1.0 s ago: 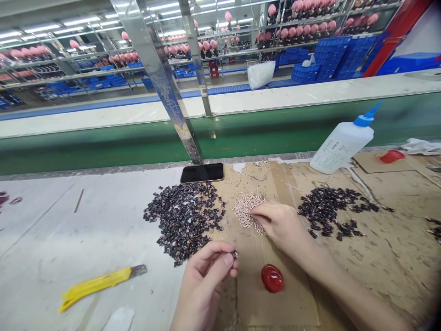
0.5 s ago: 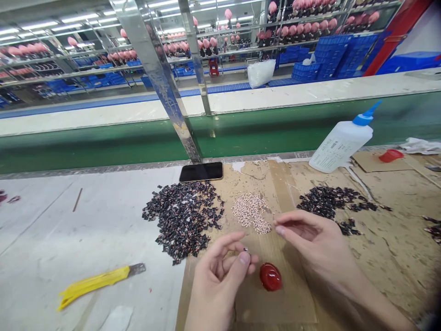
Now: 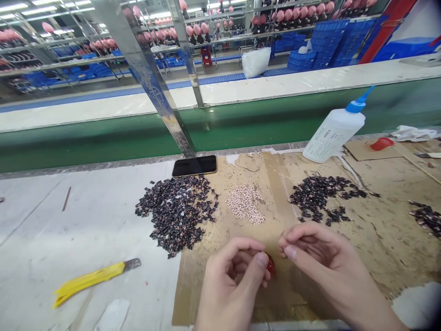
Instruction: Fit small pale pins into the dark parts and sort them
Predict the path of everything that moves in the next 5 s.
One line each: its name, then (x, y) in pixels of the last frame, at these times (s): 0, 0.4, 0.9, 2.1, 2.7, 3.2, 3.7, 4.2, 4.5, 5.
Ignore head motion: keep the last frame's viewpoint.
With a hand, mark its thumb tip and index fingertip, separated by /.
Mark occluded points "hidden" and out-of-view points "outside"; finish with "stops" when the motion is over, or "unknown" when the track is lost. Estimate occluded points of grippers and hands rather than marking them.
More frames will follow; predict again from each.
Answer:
small dark part: hidden hidden hidden hidden hidden hidden hidden hidden (260, 295) (237, 279)
small pale pin: (283, 249) (284, 262) hidden hidden (279, 278) (283, 287) (286, 306) (283, 310) (286, 284) (274, 273)
left hand: (270, 253)/(264, 254) (271, 268)/(282, 269) (274, 280)/(288, 288) (291, 274)/(280, 286) (288, 274)/(279, 303) (288, 278)/(284, 300) (285, 311)/outside (278, 311)/outside (262, 303)/(262, 291) (243, 282)/(242, 280)
right hand: (283, 251)/(288, 245) (278, 258)/(287, 243) (276, 289)/(277, 260) (284, 278)/(280, 287) (281, 277)/(279, 289) (283, 286)/(283, 294) (285, 301)/(286, 310) (282, 309)/(281, 313) (288, 282)/(288, 289) (279, 275)/(275, 274)

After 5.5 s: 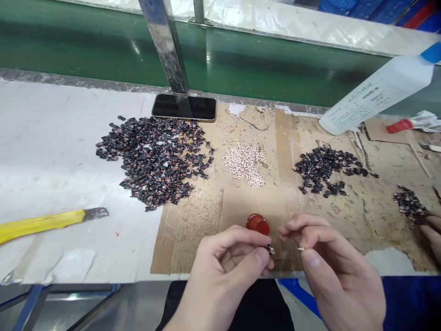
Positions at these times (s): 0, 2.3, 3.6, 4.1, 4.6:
small dark part: (270, 249) (325, 181) hidden hidden hidden
small pale pin: hidden hidden (278, 181) (281, 219) (282, 234)
left hand: (270, 248)/(271, 248) (157, 158)/(166, 157) (241, 203)/(247, 197) (269, 223)/(279, 222) (273, 236)/(280, 249)
right hand: (301, 247)/(303, 257) (326, 184)/(324, 182) (278, 184)/(280, 169) (283, 219)/(290, 203) (281, 232)/(279, 230)

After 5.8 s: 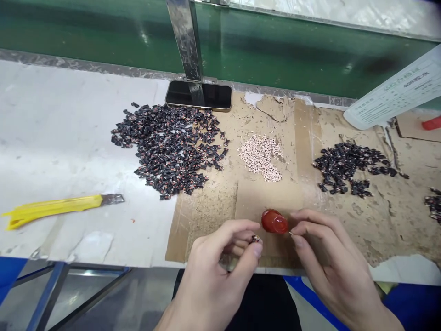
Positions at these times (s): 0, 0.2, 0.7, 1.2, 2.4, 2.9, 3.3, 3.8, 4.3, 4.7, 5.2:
small dark part: (255, 239) (254, 236) (260, 236) (308, 258) (320, 261) (333, 262) hidden hidden hidden hidden hidden
small pale pin: (291, 234) (287, 232) (294, 236) (320, 262) (321, 261) hidden hidden hidden hidden hidden hidden
small dark part: hidden hidden hidden hidden hidden hidden hidden (194, 164) (216, 185) (228, 191) hidden
small pale pin: hidden hidden hidden hidden hidden hidden hidden hidden hidden (278, 163) (318, 207)
left hand: (254, 245)/(262, 235) (252, 241)/(260, 238) (256, 239)/(270, 243) (310, 253)/(305, 251) (336, 260)/(299, 261) (388, 308)/(307, 240) (196, 165)/(201, 158) (201, 162)/(195, 161) (219, 185)/(210, 187) (229, 194)/(221, 179) (289, 217)/(314, 214)
right hand: (297, 236)/(292, 234) (295, 236)/(289, 231) (300, 238)/(296, 238) (321, 259)/(324, 269) (317, 266)/(329, 266) unknown

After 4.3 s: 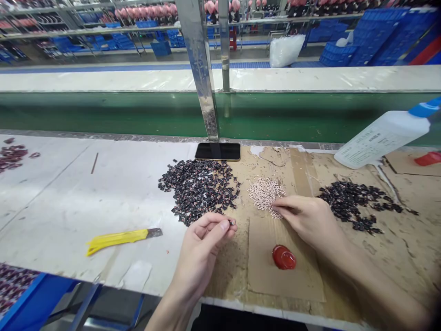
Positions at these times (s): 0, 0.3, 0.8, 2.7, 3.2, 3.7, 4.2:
small dark part: (232, 222) (241, 226) hidden (274, 265) (250, 256) (256, 258) (320, 287)
small pale pin: hidden (279, 202) (309, 240) (314, 279) (293, 267) (300, 268) (331, 292)
left hand: (234, 222)/(228, 223) (241, 228)/(235, 217) (285, 248)/(300, 244) (264, 268)/(272, 257) (247, 263)/(255, 257) (255, 266)/(263, 260) (320, 285)/(321, 284)
right hand: (280, 206)/(271, 207) (283, 204)/(277, 203) (307, 242)/(308, 228) (313, 279)/(314, 286) (302, 272)/(295, 267) (308, 272)/(306, 273) (328, 290)/(334, 299)

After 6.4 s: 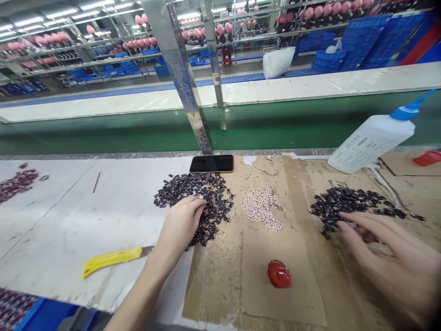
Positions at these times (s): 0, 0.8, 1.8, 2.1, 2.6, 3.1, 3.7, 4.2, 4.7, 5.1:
small dark part: hidden (217, 237) (276, 253) (274, 257) (271, 264) (268, 271) (248, 266) (287, 289) (300, 303) (301, 308)
small pale pin: hidden hidden (293, 257) (288, 267) (286, 279) (306, 289) (288, 284) (318, 301) (311, 307) (308, 311)
left hand: (204, 206)/(209, 208) (217, 238)/(210, 233) (281, 257)/(278, 253) (292, 271)/(294, 273) (283, 278)/(294, 293) (267, 273)/(275, 274) (248, 267)/(248, 263) (287, 288)/(274, 286) (300, 299)/(283, 300) (297, 304)/(278, 303)
right hand: (337, 223)/(335, 216) (270, 215)/(263, 218) (292, 256)/(298, 248) (295, 269)/(297, 266) (287, 281)/(288, 287) (304, 295)/(305, 297) (296, 290)/(288, 287) (316, 300)/(318, 310) (312, 305)/(312, 314) (309, 312)/(308, 320)

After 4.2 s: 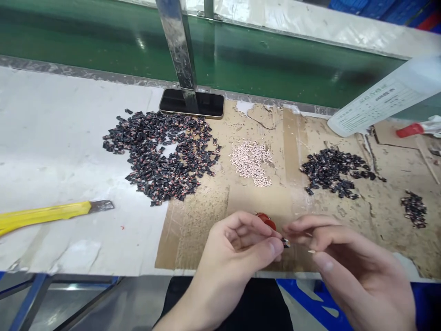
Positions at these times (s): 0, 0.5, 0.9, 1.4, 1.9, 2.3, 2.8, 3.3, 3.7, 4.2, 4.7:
small dark part: (285, 243) (299, 256) (301, 261) (306, 259) (305, 250) (320, 194) hidden hidden hidden hidden hidden
small pale pin: (311, 251) (307, 257) (305, 262) (308, 259) hidden hidden hidden hidden hidden hidden hidden
small dark part: hidden hidden hidden hidden hidden hidden (180, 145) (209, 189) hidden hidden hidden
small pale pin: hidden hidden hidden hidden hidden hidden hidden hidden (287, 182) (314, 227) hidden
left hand: (285, 242)/(269, 240) (300, 252)/(280, 253) (298, 257)/(273, 256) (305, 255)/(263, 259) (342, 271)/(279, 246) (182, 153)/(187, 144) (180, 148)/(184, 146) (211, 186)/(212, 181) (240, 202)/(236, 203) (299, 239)/(310, 233) (289, 239)/(300, 240)
right hand: (308, 249)/(312, 259) (306, 255)/(311, 265) (303, 261)/(306, 271) (303, 263)/(312, 267) (305, 255)/(302, 245) (332, 202)/(326, 199) (265, 178)/(258, 174) (265, 172)/(256, 173) (284, 184)/(287, 178) (320, 228)/(323, 213) (294, 236)/(308, 216)

